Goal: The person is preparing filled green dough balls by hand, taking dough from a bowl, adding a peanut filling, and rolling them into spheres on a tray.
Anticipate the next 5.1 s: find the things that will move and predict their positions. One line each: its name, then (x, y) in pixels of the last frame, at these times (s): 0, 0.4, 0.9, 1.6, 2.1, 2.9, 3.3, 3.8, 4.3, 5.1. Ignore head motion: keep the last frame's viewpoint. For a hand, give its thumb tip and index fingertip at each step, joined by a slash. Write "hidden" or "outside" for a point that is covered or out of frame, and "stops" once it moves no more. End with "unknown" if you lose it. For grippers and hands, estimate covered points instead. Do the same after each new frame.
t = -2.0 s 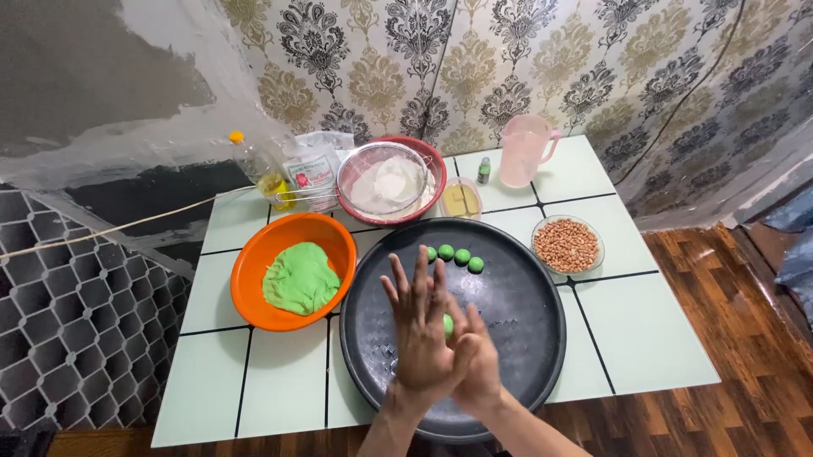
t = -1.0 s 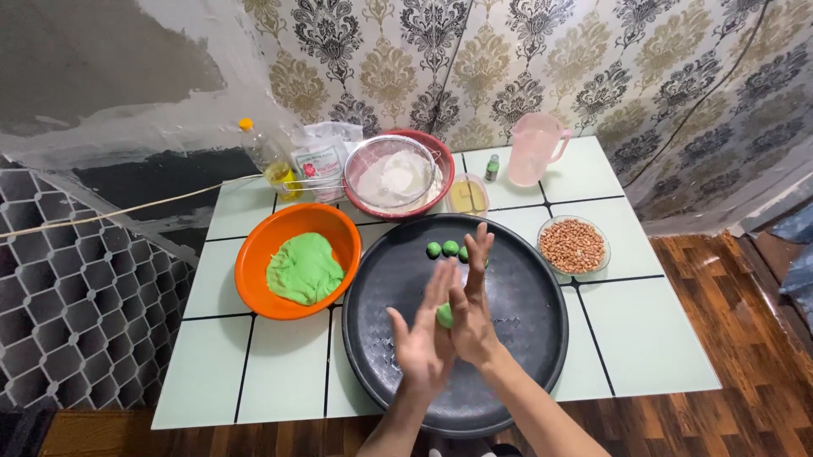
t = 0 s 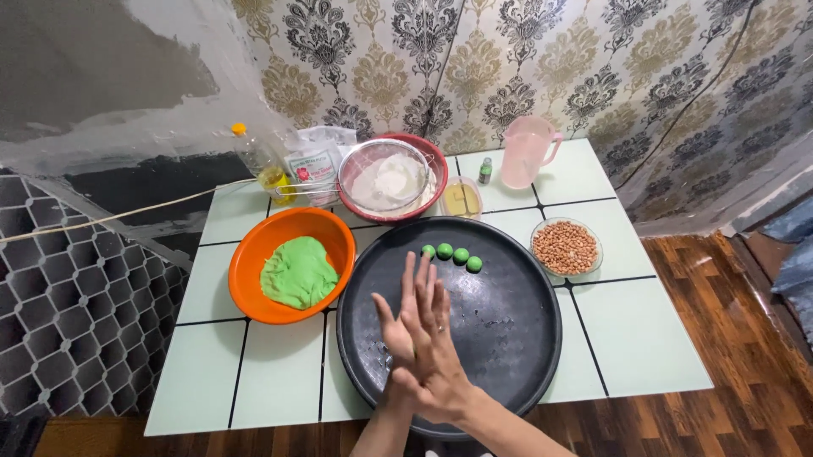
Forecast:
green dough ball: hidden hidden hidden hidden hidden hidden hidden hidden (404, 344) (415, 326)
left hand: (376, 294)/(410, 254) (382, 307)/(423, 265) (379, 292)/(423, 253) (369, 290)/(403, 253) (368, 313)/(404, 264) (362, 311)/(406, 264) (347, 304)/(391, 254) (363, 306)/(402, 260) (340, 300)/(373, 246) (345, 292)/(385, 243)
right hand: (399, 374)/(401, 311) (402, 383)/(409, 322) (422, 311)/(437, 256) (387, 368)/(388, 304) (385, 317)/(407, 270) (394, 326)/(402, 275) (407, 311)/(423, 261) (419, 308)/(436, 258) (387, 366)/(400, 315) (403, 336)/(416, 279)

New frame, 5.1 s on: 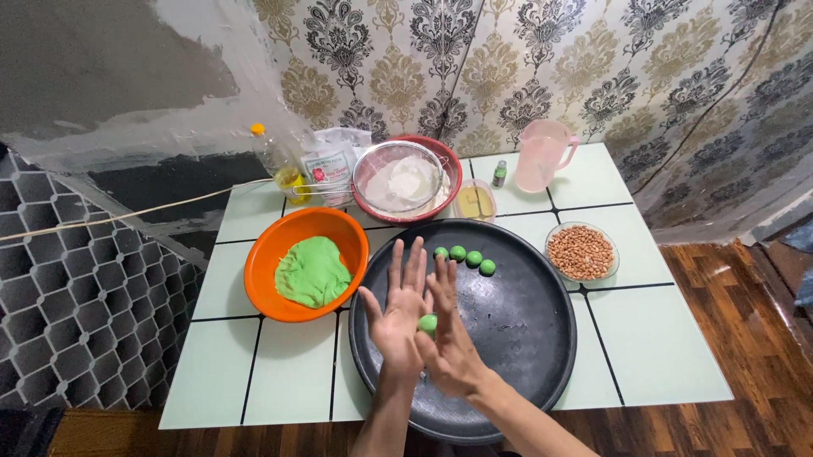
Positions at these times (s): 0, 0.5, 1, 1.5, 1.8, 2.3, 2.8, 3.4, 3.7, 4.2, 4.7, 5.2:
left hand: (358, 289)/(399, 241) (380, 287)/(415, 247) (400, 298)/(445, 267) (389, 286)/(436, 262) (382, 287)/(427, 262) (394, 294)/(434, 274) (366, 305)/(417, 270) (354, 353)/(372, 296) (365, 306)/(406, 270) (391, 329)/(426, 284) (375, 309)/(423, 277) (375, 297)/(416, 258)
right hand: (416, 333)/(431, 277) (406, 321)/(422, 267) (414, 294)/(423, 244) (483, 270)/(492, 218) (486, 281)/(477, 261) (489, 296)/(479, 268) (396, 328)/(399, 272) (376, 359)/(379, 298) (370, 381)/(366, 319) (363, 355)/(365, 292) (403, 315)/(408, 261) (390, 355)/(390, 304)

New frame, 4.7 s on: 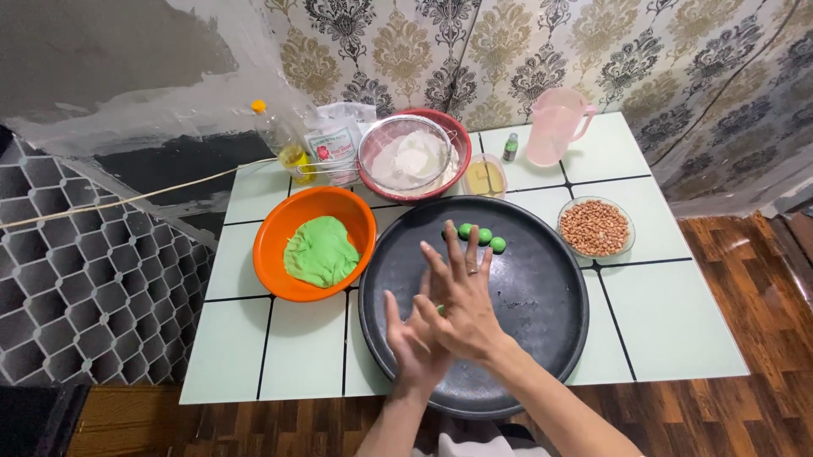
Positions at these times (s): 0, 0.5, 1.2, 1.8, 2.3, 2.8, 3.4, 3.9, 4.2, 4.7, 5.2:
green dough ball: (441, 310) (437, 316) (432, 326) (428, 328) (425, 330) (419, 316) (435, 306) (430, 309) (438, 308) (439, 315) (439, 304)
left hand: (386, 293)/(435, 260) (386, 280)/(427, 240) (370, 284)/(419, 245) (401, 292)/(455, 254) (376, 289)/(420, 256) (379, 283)/(404, 258) (431, 314)/(420, 281) (440, 319)/(431, 292) (452, 331)/(438, 289) (452, 338)/(433, 284) (450, 321)/(443, 288)
right hand: (415, 299)/(420, 244) (402, 339)/(401, 288) (410, 331)/(417, 274) (395, 302)/(406, 242) (485, 274)/(476, 236) (463, 312)/(440, 296) (464, 306)/(453, 292) (465, 307)/(456, 292) (470, 305)/(452, 292) (470, 306)/(454, 294) (467, 292)/(456, 286)

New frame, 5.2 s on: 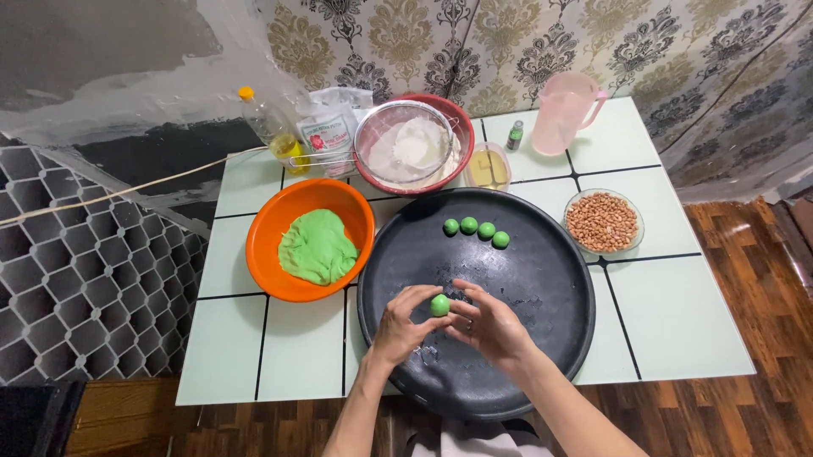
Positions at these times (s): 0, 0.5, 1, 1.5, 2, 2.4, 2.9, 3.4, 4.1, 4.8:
green dough ball: (440, 305) (432, 255) (432, 230) stops
left hand: (451, 322)/(443, 287) (440, 267)/(435, 243) (439, 239)/(432, 218) (443, 241)/(437, 224) (441, 244)/(431, 229) (440, 243)/(429, 224) (441, 244)/(427, 222) (441, 252)/(431, 234) (437, 242)/(419, 223) (332, 269)/(327, 245)
right hand: (469, 292)/(457, 283) (460, 249)/(456, 247) (455, 265)/(453, 258) (453, 272)/(452, 262) (453, 275)/(450, 263) (452, 273)/(445, 265) (452, 278)/(443, 268) (447, 290)/(437, 276) (446, 305)/(435, 291) (355, 284)/(343, 265)

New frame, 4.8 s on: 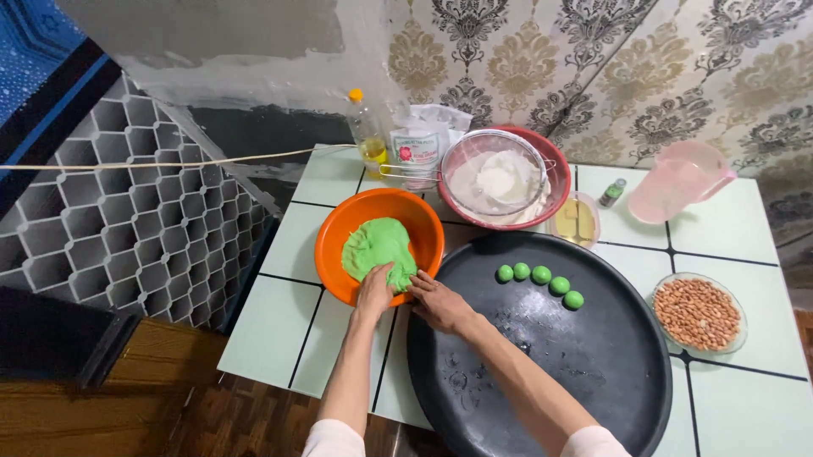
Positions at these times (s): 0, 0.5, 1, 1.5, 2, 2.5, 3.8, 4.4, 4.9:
left hand: (391, 287)/(391, 262) (390, 294)/(400, 279) (398, 292)/(390, 272) (380, 274)/(387, 263) (394, 276)/(376, 245) (379, 257)/(381, 253) (382, 263)/(381, 246) (380, 275)/(379, 282) (331, 238)/(374, 243)
right hand: (414, 310)/(405, 288) (405, 304)/(408, 298) (407, 306)/(409, 298) (397, 287)/(402, 270) (398, 277)/(388, 251) (383, 281)/(383, 240) (382, 265)/(376, 237) (389, 286)/(376, 255) (406, 280)/(383, 251)

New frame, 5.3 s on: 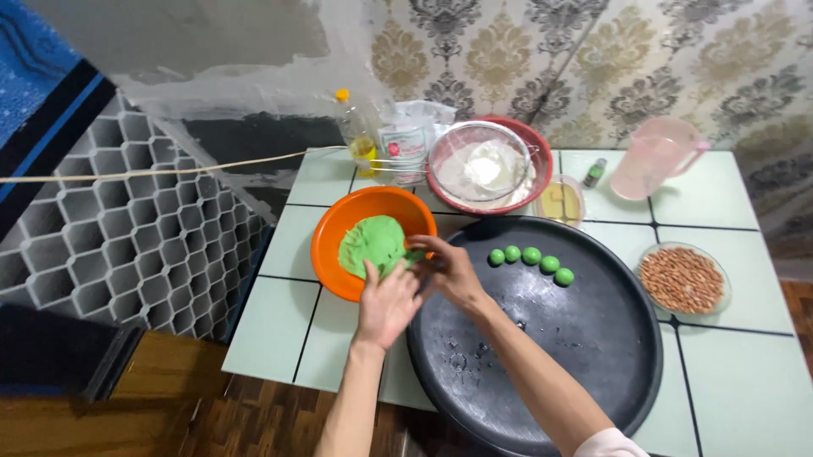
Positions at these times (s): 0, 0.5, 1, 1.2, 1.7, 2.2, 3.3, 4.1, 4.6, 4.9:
small piece of green dough: (414, 258) (496, 289) (515, 315) (559, 309) (498, 315) (494, 311) hidden (551, 360) (557, 356) (526, 376)
left hand: (364, 248)/(414, 249) (435, 283)/(477, 268) (445, 287)/(494, 266) (466, 297)/(515, 287) (521, 311)/(514, 282) (469, 288)/(496, 299) (465, 306)/(497, 279) (534, 362)/(558, 324) (562, 385)/(562, 323) (528, 350)/(553, 315)
right hand: (410, 266)/(403, 240) (483, 301)/(498, 266) (506, 328)/(517, 299) (552, 316)/(580, 296) (545, 329)/(527, 287) (555, 318)/(561, 299) (523, 310)/(528, 273) (598, 326)/(645, 290) (605, 287)/(607, 261) (548, 369)/(552, 321)

